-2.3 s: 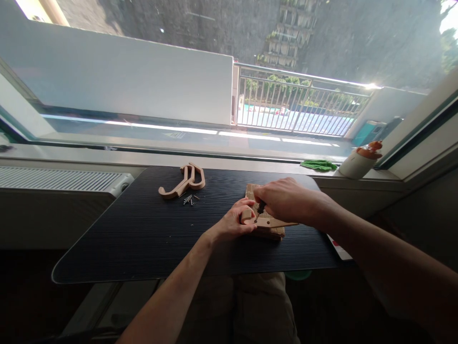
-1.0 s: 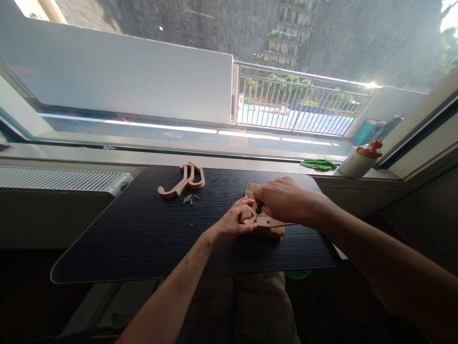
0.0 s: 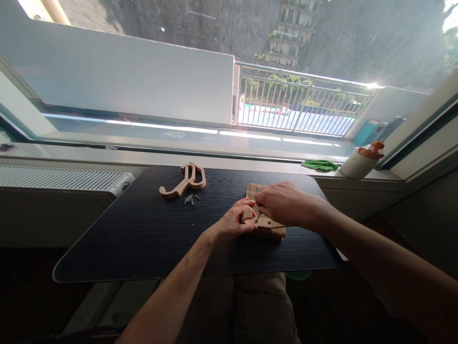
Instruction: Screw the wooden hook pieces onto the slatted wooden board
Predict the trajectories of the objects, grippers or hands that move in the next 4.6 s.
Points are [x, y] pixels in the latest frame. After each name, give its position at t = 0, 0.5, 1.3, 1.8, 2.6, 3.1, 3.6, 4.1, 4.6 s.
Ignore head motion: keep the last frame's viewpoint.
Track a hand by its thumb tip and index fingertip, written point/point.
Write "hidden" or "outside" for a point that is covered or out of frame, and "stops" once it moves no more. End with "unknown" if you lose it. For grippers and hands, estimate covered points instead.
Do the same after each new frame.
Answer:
right hand: [262, 208]/[266, 211] [270, 212]/[266, 209] [270, 213]/[270, 209] [263, 210]/[264, 210] [265, 209]/[262, 208] [264, 209]/[263, 204] stops

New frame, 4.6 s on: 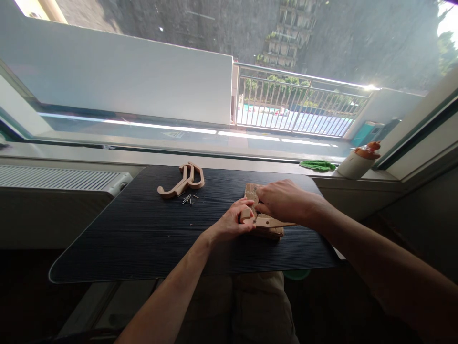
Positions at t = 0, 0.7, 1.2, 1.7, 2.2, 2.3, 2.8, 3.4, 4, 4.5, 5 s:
right hand: [259, 207]/[265, 206] [269, 209]/[264, 207] [260, 209]/[262, 207] [263, 206]/[264, 205] [255, 203]/[265, 204] [256, 203]/[265, 203] [259, 207]/[262, 208] [268, 206]/[265, 205] stops

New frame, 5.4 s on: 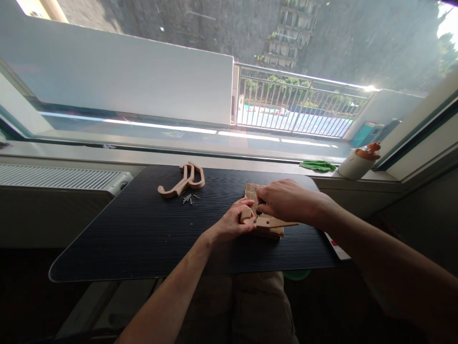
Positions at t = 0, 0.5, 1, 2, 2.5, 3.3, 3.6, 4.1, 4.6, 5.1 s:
right hand: [259, 206]/[265, 205] [263, 206]/[265, 209] [257, 203]/[265, 204] [265, 210]/[262, 208] [256, 205]/[266, 208] [255, 208]/[264, 209] [263, 209]/[266, 212] [259, 210]/[267, 214] [267, 213]/[262, 209] [266, 213]/[266, 211]

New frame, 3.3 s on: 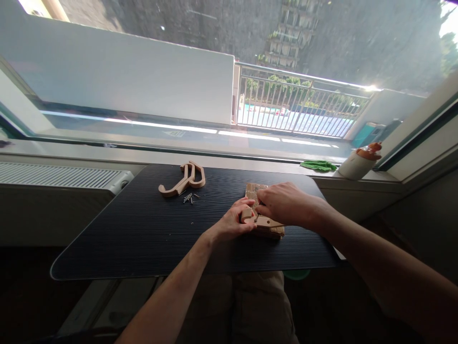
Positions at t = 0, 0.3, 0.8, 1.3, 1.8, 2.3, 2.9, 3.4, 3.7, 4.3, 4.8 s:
small black-handled screwdriver: [260, 209] [263, 209] [262, 210] [261, 211] [263, 210] [261, 209] [264, 207] [283, 208] [321, 208] [305, 222] [309, 220]
left hand: [254, 226]/[258, 208] [254, 226]/[257, 211] [254, 227]/[257, 214] [254, 227]/[255, 216] [255, 227]/[256, 215] [254, 226]/[256, 214] [254, 228]/[257, 207] [251, 228]/[255, 216] stops
right hand: [256, 208]/[265, 208] [264, 209]/[267, 211] [260, 209]/[268, 213] [268, 212]/[263, 209] [267, 212]/[266, 210] [264, 210]/[261, 208] [267, 207]/[267, 208] [279, 213]/[278, 210] [330, 204]/[325, 202] [293, 217]/[290, 215] [300, 217]/[294, 217]

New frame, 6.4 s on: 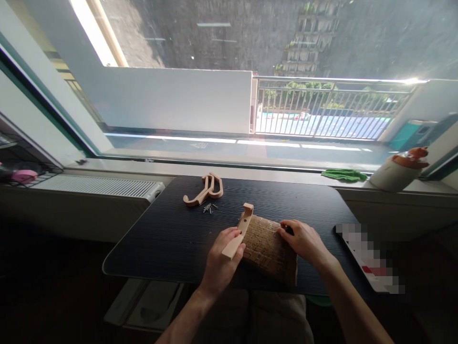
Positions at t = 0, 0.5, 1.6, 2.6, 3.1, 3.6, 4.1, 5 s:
small black-handled screwdriver: [288, 230] [271, 205] [250, 217] [243, 215] stops
wooden hook piece: [239, 234] [243, 244] [242, 249] stops
left hand: [241, 245]/[243, 233] [246, 259]/[249, 246] [239, 266]/[249, 254] [239, 271]/[250, 254] stops
right hand: [281, 230]/[280, 226] [268, 198]/[267, 201] [246, 211]/[248, 213] [246, 216]/[239, 206] [246, 218]/[238, 206] [242, 221]/[236, 207] [246, 216]/[238, 204] [248, 215]/[238, 205]

